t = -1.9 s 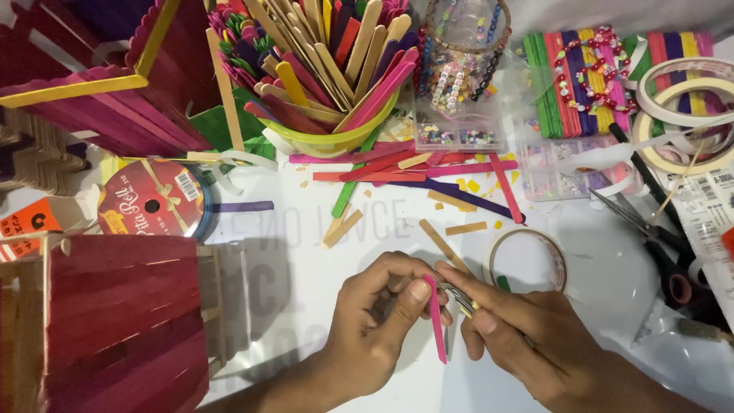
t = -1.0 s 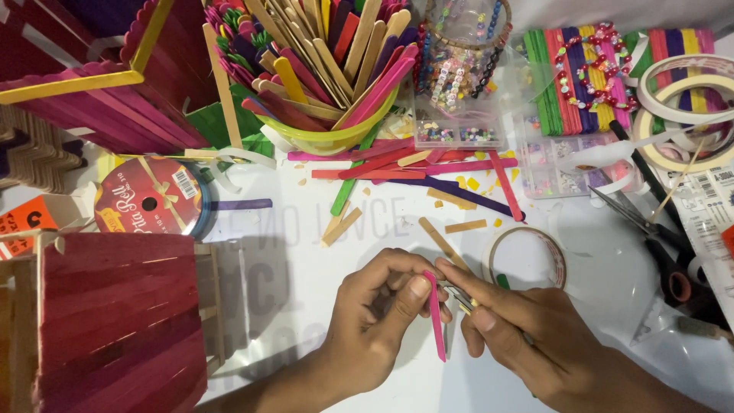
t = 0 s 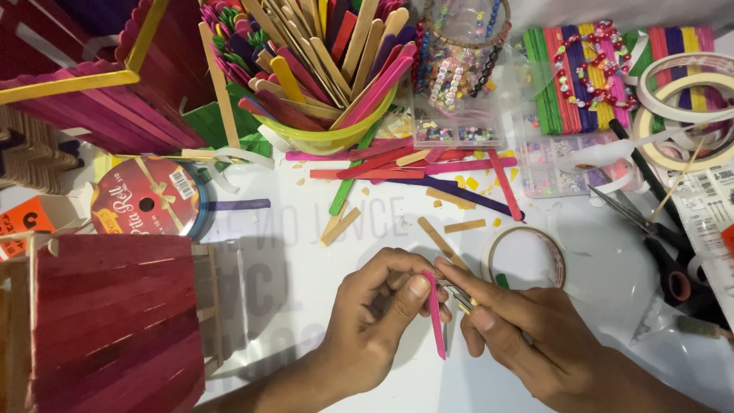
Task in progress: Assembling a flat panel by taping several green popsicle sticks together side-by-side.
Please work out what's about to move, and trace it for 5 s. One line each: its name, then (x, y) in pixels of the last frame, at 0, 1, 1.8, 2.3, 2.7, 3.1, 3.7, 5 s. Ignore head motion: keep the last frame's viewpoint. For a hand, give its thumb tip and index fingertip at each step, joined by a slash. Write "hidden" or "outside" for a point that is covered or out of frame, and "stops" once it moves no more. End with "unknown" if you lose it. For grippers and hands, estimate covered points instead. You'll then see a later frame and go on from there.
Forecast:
pink popsicle stick with white tape backing: (437, 315) (411, 268) (410, 263) (421, 274) (433, 278) (430, 275) (428, 273) (422, 275)
yellow utility knife: (487, 313) (514, 281) (482, 279) (488, 284) (480, 295) (483, 285) (482, 285) (477, 274)
left hand: (422, 284)/(438, 279) (400, 260)/(429, 248) (410, 268)/(423, 228) (419, 285)/(431, 269) (426, 288)/(441, 270) (425, 285)/(437, 267) (425, 281)/(441, 260) (419, 285)/(439, 245)
right hand: (481, 315)/(440, 260) (492, 290)/(502, 256) (486, 291)/(466, 260) (481, 294)/(466, 261) (482, 299)/(464, 275) (493, 282)/(473, 264) (492, 287)/(472, 260) (484, 281)/(469, 255)

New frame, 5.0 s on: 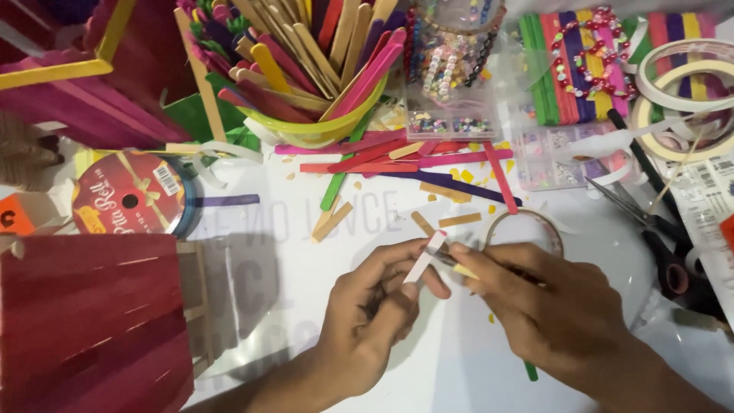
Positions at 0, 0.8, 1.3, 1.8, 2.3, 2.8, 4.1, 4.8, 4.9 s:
pink popsicle stick with white tape backing: (415, 273) (420, 264) (418, 261) (420, 257) (418, 253) (421, 255) (423, 242) (427, 236) (432, 231)
yellow utility knife: (473, 271) (462, 275) (466, 271) (469, 267) (467, 267) (456, 275) (464, 259) (463, 251) (472, 248)
left hand: (412, 283)/(433, 242) (415, 278)/(434, 248) (415, 276)/(433, 247) (415, 274)/(433, 243) (406, 270)/(425, 251) (406, 270)/(427, 254) (408, 267)/(427, 257) (412, 263)/(431, 243) (419, 278)/(434, 236)
right hand: (479, 278)/(464, 252) (485, 281)/(455, 255) (486, 283)/(458, 249) (492, 277)/(461, 259) (484, 275)/(462, 245) (472, 286)/(447, 256) (480, 278)/(457, 241) (479, 266)/(462, 236) (508, 265)/(465, 234)

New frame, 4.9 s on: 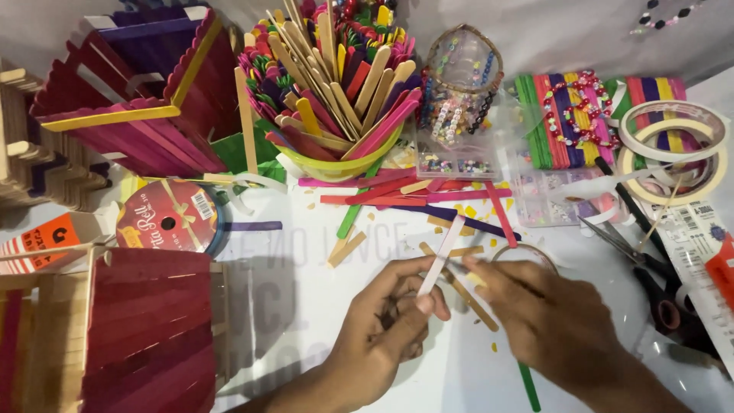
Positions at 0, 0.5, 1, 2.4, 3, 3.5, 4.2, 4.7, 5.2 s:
pink popsicle stick with white tape backing: (440, 259) (446, 256) (457, 252) (448, 304) (456, 265) (460, 280) (453, 284) stops
yellow utility knife: (476, 278) (467, 296) (481, 283) (571, 264) (492, 301) (486, 311) (484, 312) (488, 310) (509, 289)
left hand: (429, 302)/(442, 264) (427, 293)/(439, 277) (431, 297)/(450, 273) (446, 310)/(464, 290) (433, 299)/(448, 275) (443, 307)/(458, 282) (442, 306)/(460, 283) (441, 304)/(457, 286) (444, 309)/(462, 278)
right hand: (509, 294)/(470, 263) (487, 312)/(455, 280) (503, 293)/(480, 264) (519, 272)/(523, 271) (494, 308)/(473, 272) (489, 321)/(467, 293) (493, 324)/(469, 295) (493, 319)/(465, 287) (517, 302)/(506, 290)

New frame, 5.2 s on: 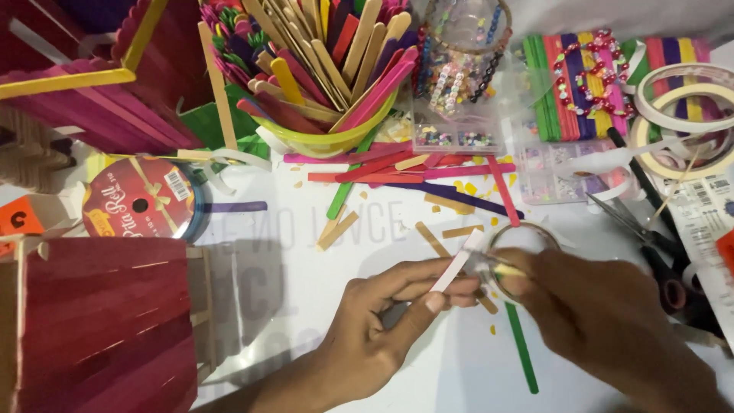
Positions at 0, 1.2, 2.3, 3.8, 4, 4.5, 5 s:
pink popsicle stick with white tape backing: (450, 273) (439, 285) (433, 286) (451, 274) (451, 274) (450, 273) (443, 272)
yellow utility knife: (509, 271) (495, 287) (502, 275) (482, 295) (476, 299) (479, 296) (495, 273)
right hand: (518, 285)/(505, 271) (519, 306)/(481, 267) (515, 293)/(492, 262) (488, 309)/(459, 277) (484, 317)/(462, 281) (487, 306)/(456, 279) (509, 287)/(491, 258)

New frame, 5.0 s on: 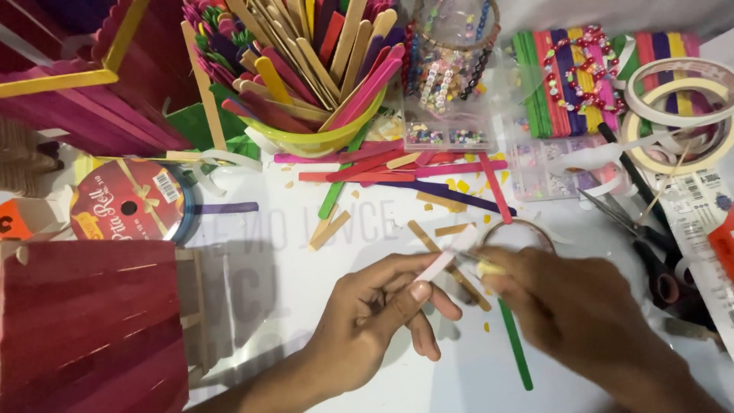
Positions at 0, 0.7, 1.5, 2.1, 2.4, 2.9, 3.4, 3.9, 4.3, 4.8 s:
pink popsicle stick with white tape backing: (437, 267) (432, 270) (419, 291) (422, 317) (438, 329) (441, 338) (439, 342) stops
yellow utility knife: (491, 268) (554, 257) (507, 285) (601, 292) (582, 325) (566, 335) (543, 343) stops
left hand: (425, 286)/(452, 258) (411, 272)/(414, 267) (420, 296)/(442, 283) (418, 287)/(429, 282) (438, 311)/(440, 300) (436, 309)/(453, 301) (427, 308)/(449, 326) stops
right hand: (505, 282)/(487, 254) (503, 274)/(506, 283) (492, 287)/(477, 275) (525, 318)/(534, 252) (535, 309)/(499, 280) (502, 315)/(499, 283) (491, 326)/(485, 290) (491, 324)/(485, 292) stops

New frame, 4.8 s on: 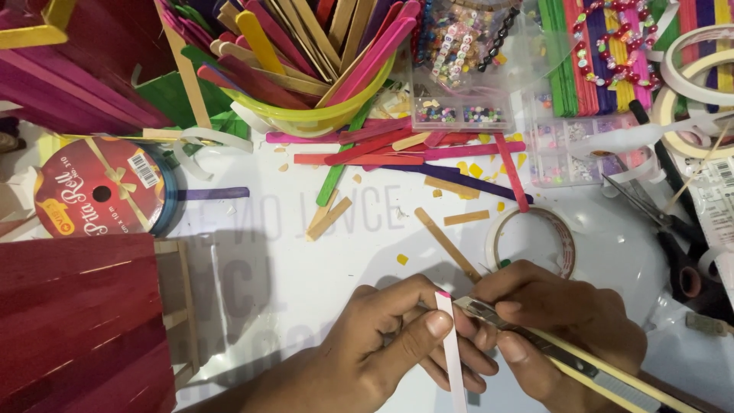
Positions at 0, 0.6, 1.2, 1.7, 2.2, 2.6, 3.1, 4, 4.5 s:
yellow utility knife: (571, 361) (568, 364) (552, 392) (563, 378) (560, 375) (560, 375) (558, 373) (551, 393) (561, 376)
right hand: (504, 334)/(505, 301) (505, 340)/(505, 302) (486, 356)/(483, 337) (499, 341)/(505, 322) (503, 344)/(505, 316) (501, 340)/(501, 318) (502, 342)/(502, 317) (483, 355)/(481, 339) (505, 339)/(503, 319)

